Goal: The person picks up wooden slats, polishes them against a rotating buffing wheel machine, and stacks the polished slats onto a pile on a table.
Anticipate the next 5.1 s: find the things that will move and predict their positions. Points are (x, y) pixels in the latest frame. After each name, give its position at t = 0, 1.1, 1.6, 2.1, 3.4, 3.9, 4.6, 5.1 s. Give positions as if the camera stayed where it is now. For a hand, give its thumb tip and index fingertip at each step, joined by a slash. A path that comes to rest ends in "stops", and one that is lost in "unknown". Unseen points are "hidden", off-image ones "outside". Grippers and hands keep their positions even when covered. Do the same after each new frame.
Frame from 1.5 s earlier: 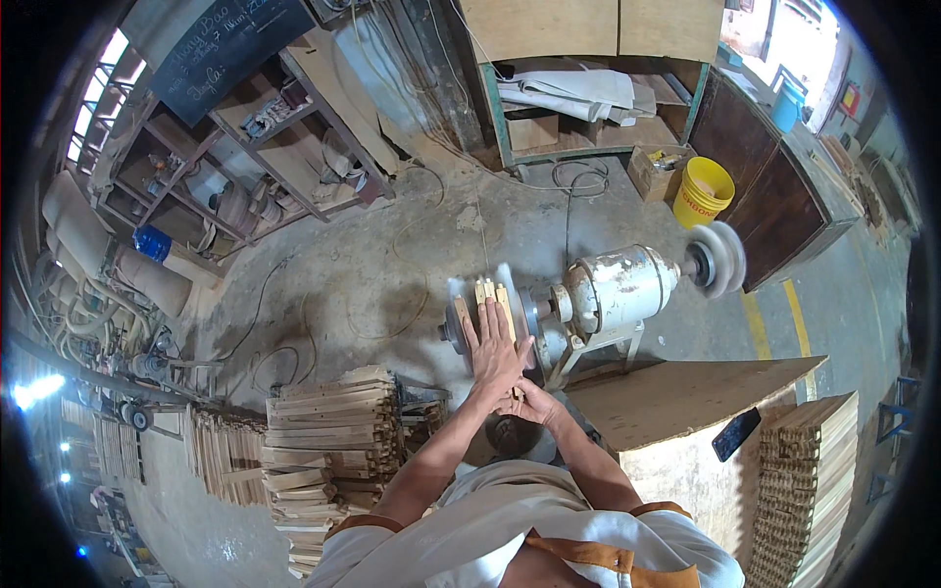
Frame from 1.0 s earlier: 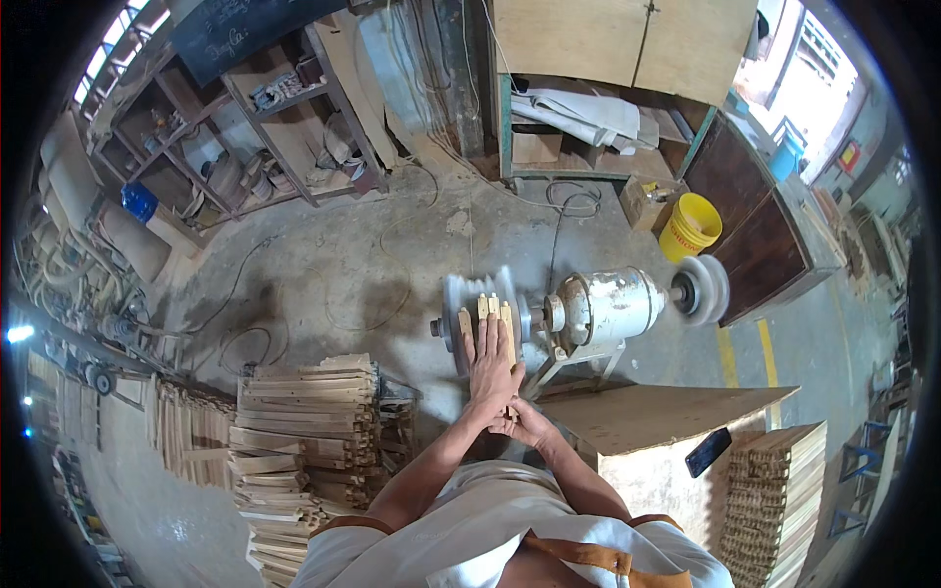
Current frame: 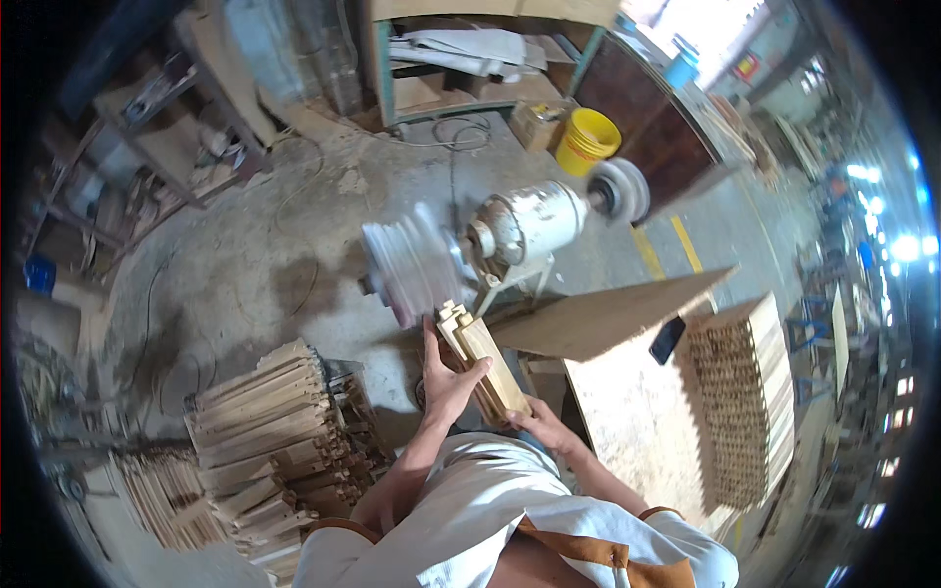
bundle of wooden slats: (482, 362) (621, 412) (634, 418) (597, 372) (425, 295) (421, 289) (428, 291) (433, 292)
left hand: (487, 363)/(432, 321) (589, 421)/(604, 369) (621, 437)/(645, 402) (578, 391)/(592, 361) (437, 262)/(410, 232) (440, 262)/(411, 232) (457, 255)/(418, 224) (468, 259)/(422, 227)
right hand: (503, 415)/(502, 401) (641, 429)/(665, 413) (666, 453)/(674, 445) (604, 423)/(551, 403) (430, 319)/(421, 320) (436, 315)/(425, 322) (444, 312)/(426, 319) (453, 313)/(435, 319)

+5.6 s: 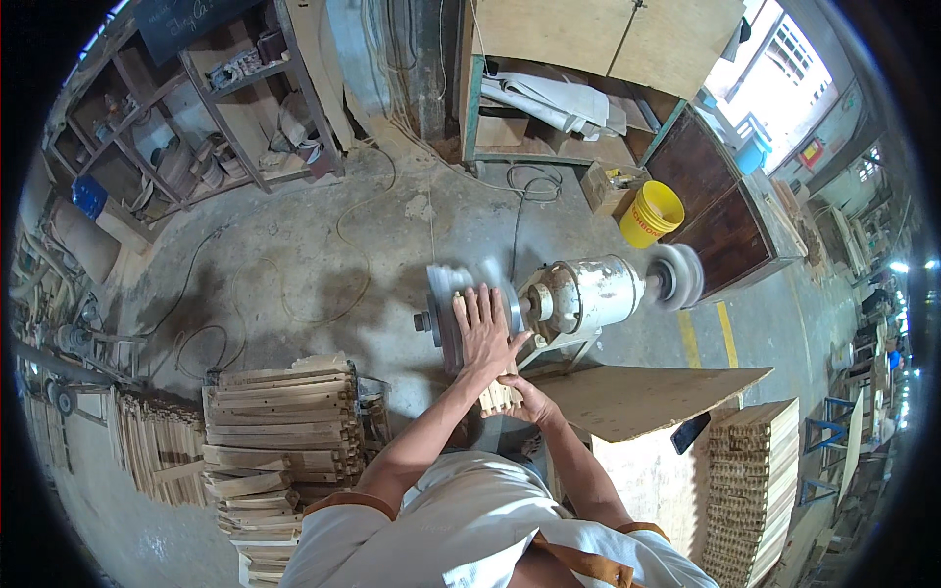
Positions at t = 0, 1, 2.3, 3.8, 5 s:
bundle of wooden slats: (487, 351) (481, 337) (471, 325) (472, 337) (489, 416)
left hand: (525, 333)/(491, 289) (514, 316)/(480, 276) (506, 294)/(479, 258) (503, 306)/(477, 270) (480, 387)/(464, 348)
right hand: (502, 378)/(483, 376) (495, 361)/(486, 361) (485, 340)/(457, 346) (481, 353)/(464, 363) (493, 450)/(488, 447)

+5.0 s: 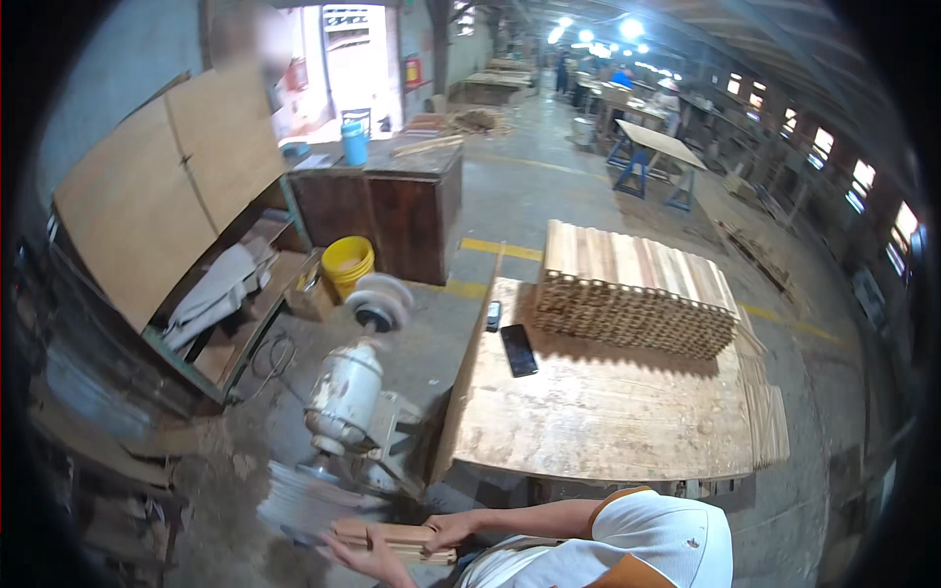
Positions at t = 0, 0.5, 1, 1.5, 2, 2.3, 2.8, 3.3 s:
bundle of wooden slats: (394, 541) (599, 454) (645, 428) (643, 428) (640, 428) (645, 428) (738, 404) (731, 308)
left hand: (368, 534)/(322, 533) (580, 464)/(553, 433) (614, 451)/(599, 417) (614, 451)/(599, 417) (614, 460)/(594, 427) (590, 485)/(566, 467) (593, 544)/(574, 543) (611, 518)/(586, 518)
right hand: (425, 551)/(428, 551) (630, 469)/(621, 442) (669, 433)/(681, 403) (667, 430)/(681, 404) (653, 442)/(656, 404) (652, 443)/(643, 416) (745, 400)/(736, 392) (740, 298)/(728, 304)

